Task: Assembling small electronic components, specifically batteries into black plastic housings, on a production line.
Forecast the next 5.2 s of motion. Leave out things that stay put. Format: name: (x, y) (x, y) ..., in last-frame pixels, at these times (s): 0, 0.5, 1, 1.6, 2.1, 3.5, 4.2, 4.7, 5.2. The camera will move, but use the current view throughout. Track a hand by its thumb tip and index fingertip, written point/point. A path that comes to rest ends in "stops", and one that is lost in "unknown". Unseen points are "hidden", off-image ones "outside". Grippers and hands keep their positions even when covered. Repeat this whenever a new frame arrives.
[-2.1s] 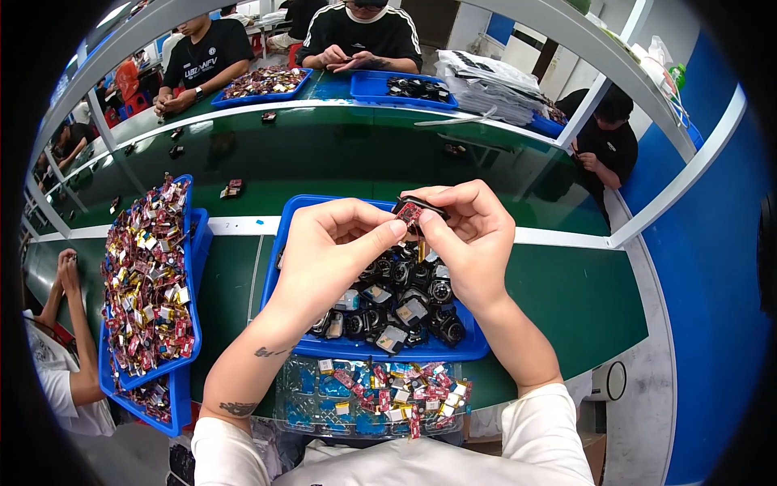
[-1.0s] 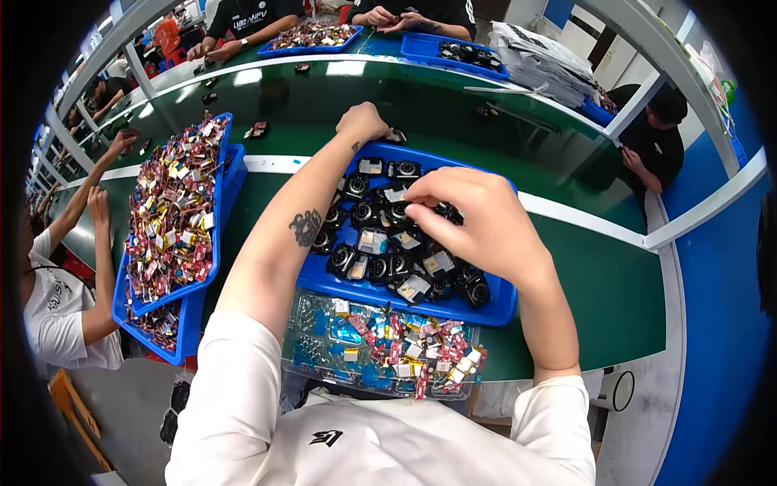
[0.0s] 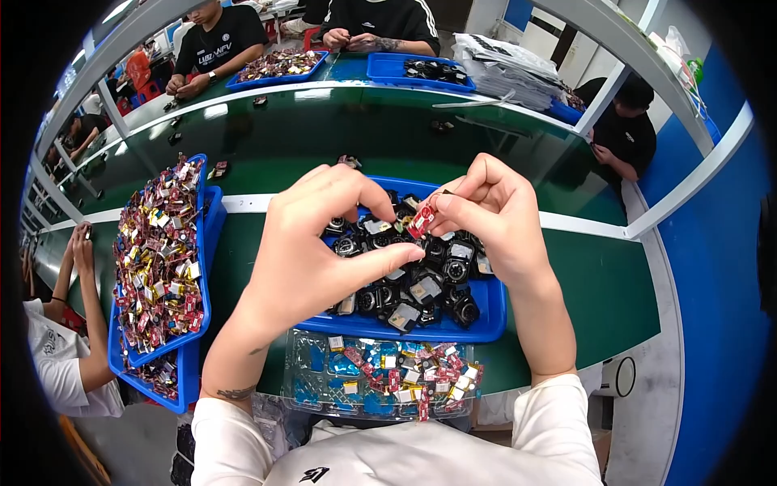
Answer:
red circuit board with battery: (421, 221) (422, 221) (423, 243) (424, 228) hidden (332, 191) (325, 191) (356, 198) (362, 211)
black plastic watch housing: hidden hidden hidden hidden hidden (433, 220) (420, 187) (425, 199) (416, 194)
left hand: (400, 252)/(383, 218) (405, 231)/(410, 218) (416, 244)/(405, 246) (411, 225)/(399, 219) (425, 219)/(417, 213) (377, 199)/(369, 204) (366, 191)/(363, 198) (391, 196)/(385, 210) (398, 210)/(394, 213)
right hand: (444, 198)/(465, 195) (429, 234)/(421, 205) (437, 258)/(437, 239) (448, 226)/(441, 213) (453, 200)/(458, 206) (421, 239)/(419, 221) (447, 163)/(432, 181) (412, 204)/(415, 186) (420, 195)/(411, 170)

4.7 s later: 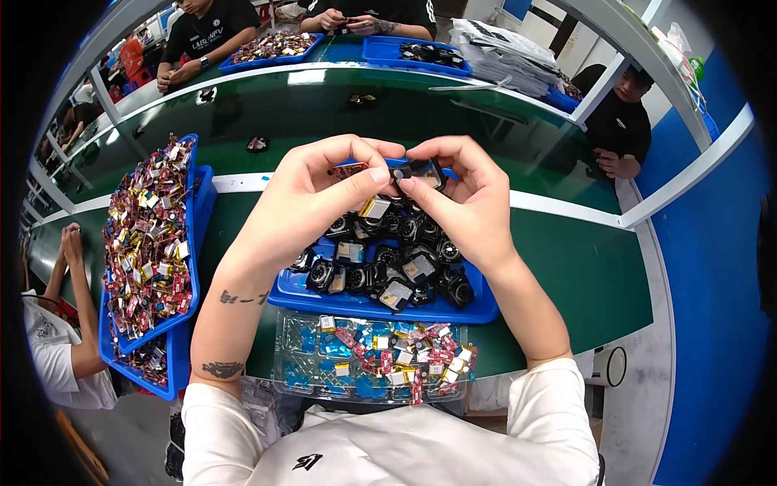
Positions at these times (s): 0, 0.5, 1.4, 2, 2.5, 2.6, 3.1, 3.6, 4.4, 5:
red circuit board with battery: (350, 170) (354, 187) (360, 187) (359, 185) (359, 179) (359, 179) (357, 174) (329, 148) (350, 192) (363, 197)
black plastic watch housing: (420, 175) (407, 171) (411, 175) (415, 175) (419, 177) (419, 177) (417, 180) (449, 152) (399, 190) (399, 188)
left hand: (385, 170)/(379, 185) (392, 185)/(387, 189) (394, 186)/(391, 192) (395, 181)/(394, 186) (394, 174)/(394, 181) (390, 172)/(391, 179) (385, 163)/(389, 171) (350, 133)/(360, 138) (378, 180)/(376, 182) (389, 184)/(387, 178)
right hand: (406, 180)/(409, 162) (414, 172)/(405, 146) (427, 170)/(416, 142) (425, 167)/(418, 141) (430, 162)/(421, 140) (429, 164)/(419, 142) (421, 167)/(415, 138) (453, 144)/(450, 126) (402, 195)/(402, 163) (415, 181)/(414, 168)

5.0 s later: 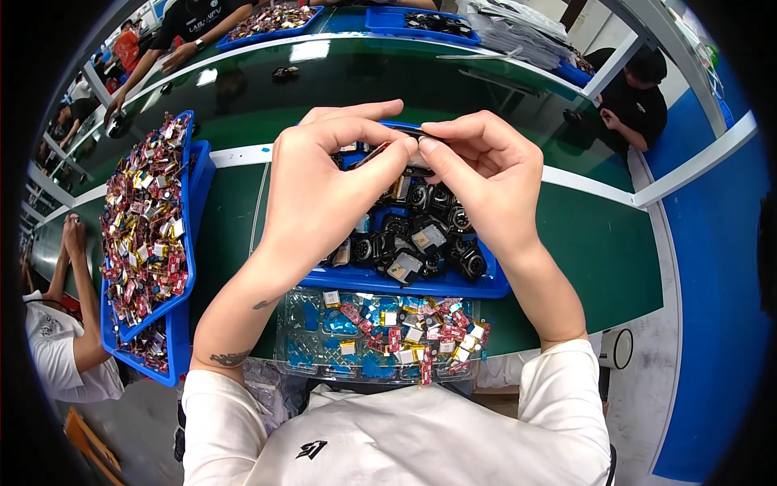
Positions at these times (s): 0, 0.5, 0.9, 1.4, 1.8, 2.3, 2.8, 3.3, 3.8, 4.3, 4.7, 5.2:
red circuit board with battery: (370, 154) (427, 140) (425, 129) (350, 92) (221, 110) stops
black plastic watch housing: (413, 143) (435, 143) (433, 134) (349, 94) (221, 111) stops
red circuit board with battery: hidden (369, 333) (369, 333) (369, 333) (368, 327) (367, 315) (449, 162) (437, 149) (428, 143) (395, 150) (391, 150) (380, 143)
left hand: (399, 146)/(397, 140) (405, 155)/(402, 152) (406, 142)/(398, 131) (335, 90)/(319, 93) (336, 91)/(324, 92) (417, 109)/(409, 103) (426, 183)/(425, 153) (406, 153)/(406, 145) (409, 162)/(397, 147) (417, 167)/(414, 145) (422, 167)/(418, 157) (422, 161)/(415, 157)
right hand: (428, 143)/(427, 129) (439, 137)/(437, 117) (435, 144)/(430, 118) (417, 213)/(407, 190) (366, 341)/(362, 316) (378, 304)/(391, 287) (454, 136)/(444, 130) (460, 145)/(446, 142) (451, 155)/(431, 140) (458, 139)/(449, 130) (471, 144)/(459, 156) (439, 201)/(427, 186)

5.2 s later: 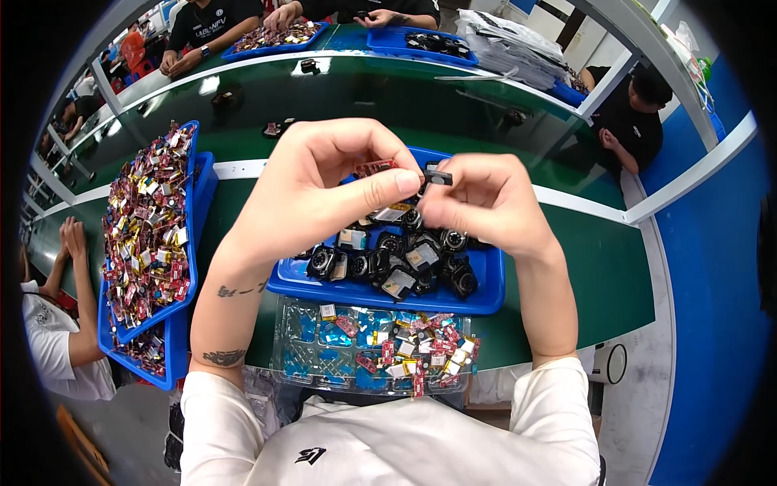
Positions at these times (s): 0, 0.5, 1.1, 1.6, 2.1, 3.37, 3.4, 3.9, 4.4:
red circuit board with battery: (375, 169) (346, 153) (360, 171) (368, 176) (369, 178) (425, 164) (425, 164) (395, 94) (357, 128)
black plastic watch housing: hidden hidden (415, 193) (422, 174) (420, 177) (433, 169) (433, 168) (402, 97) (358, 129)
left hand: (413, 185)/(407, 181) (395, 163)/(391, 163) (395, 170)/(392, 177) (401, 168)/(398, 175) (401, 171)/(399, 172) (407, 173)/(405, 156) (407, 173)/(405, 156) (389, 98)/(381, 100) (356, 121)/(342, 115)
right hand: (429, 222)/(418, 207) (423, 236)/(401, 213) (418, 191)/(415, 172) (417, 182)/(424, 157) (420, 177)/(427, 160) (438, 172)/(440, 151) (437, 173)/(439, 151) (455, 156)/(456, 138) (359, 318)/(359, 311)

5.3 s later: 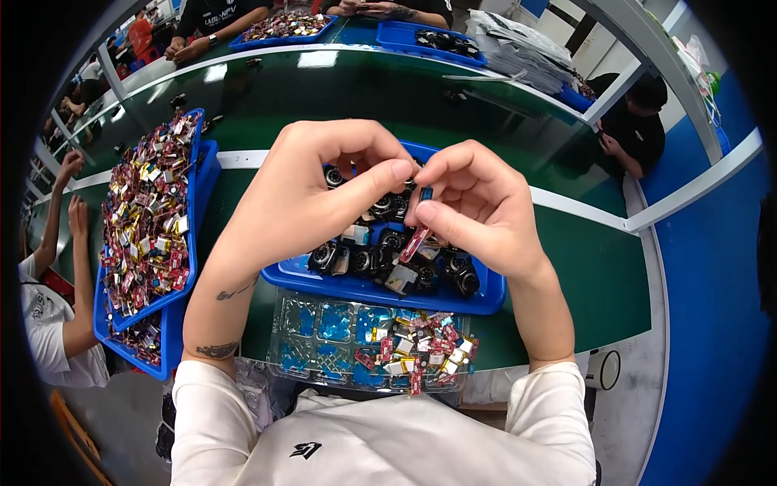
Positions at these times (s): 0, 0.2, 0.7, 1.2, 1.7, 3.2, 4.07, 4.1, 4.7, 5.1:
red circuit board with battery: (267, 126) (219, 134) stops
black plastic watch housing: (269, 128) (221, 136) stops
red circuit board with battery: (414, 244) (426, 215) (443, 174) (413, 182) (383, 176) (352, 167) (351, 166) (357, 166) (368, 170) (374, 176)
left hand: (401, 177)/(400, 174) (411, 235)/(416, 204) (404, 193)/(408, 176) (397, 196)/(392, 172) (412, 194)/(410, 184) (391, 181)/(384, 182) (393, 162)/(389, 169) (397, 165)/(394, 171) (399, 165)/(395, 169) (404, 173)/(402, 170)
right hand: (422, 213)/(417, 182) (443, 185)/(437, 158) (453, 182)/(459, 135) (452, 185)/(443, 161) (454, 178)/(449, 172) (418, 278)/(371, 269) (422, 192)/(410, 159) (425, 185)/(415, 153) (419, 183)/(419, 151) (428, 177)/(427, 158)

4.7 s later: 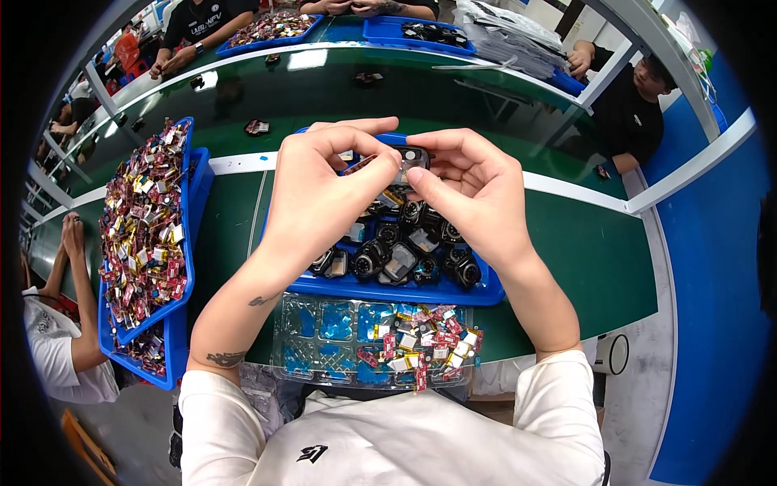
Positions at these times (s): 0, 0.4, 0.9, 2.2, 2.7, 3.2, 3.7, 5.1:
red circuit board with battery: (361, 164) (368, 170) (410, 166) (399, 122) (394, 121) (384, 119) (363, 116) (363, 116)
black plastic watch housing: (412, 165) (418, 168) (431, 157) (399, 124) (394, 123) (385, 122) (365, 118) (365, 118)
red circuit board with battery: (369, 356) (369, 356) (369, 356) (369, 356) (368, 356) (384, 245) (426, 170) (406, 175)
left hand: (391, 157)/(388, 161) (398, 164)/(395, 162) (400, 163)/(397, 149) (395, 119)/(375, 108) (406, 123)/(398, 116) (402, 162)/(399, 161) (398, 195)/(398, 179) (396, 184)/(391, 182)
right hand: (413, 174)/(411, 141) (421, 167)/(420, 148) (441, 151)/(446, 139) (420, 255)/(412, 231) (383, 346)/(382, 331) (422, 229)/(437, 227) (441, 176)/(438, 140) (437, 169)/(424, 168)

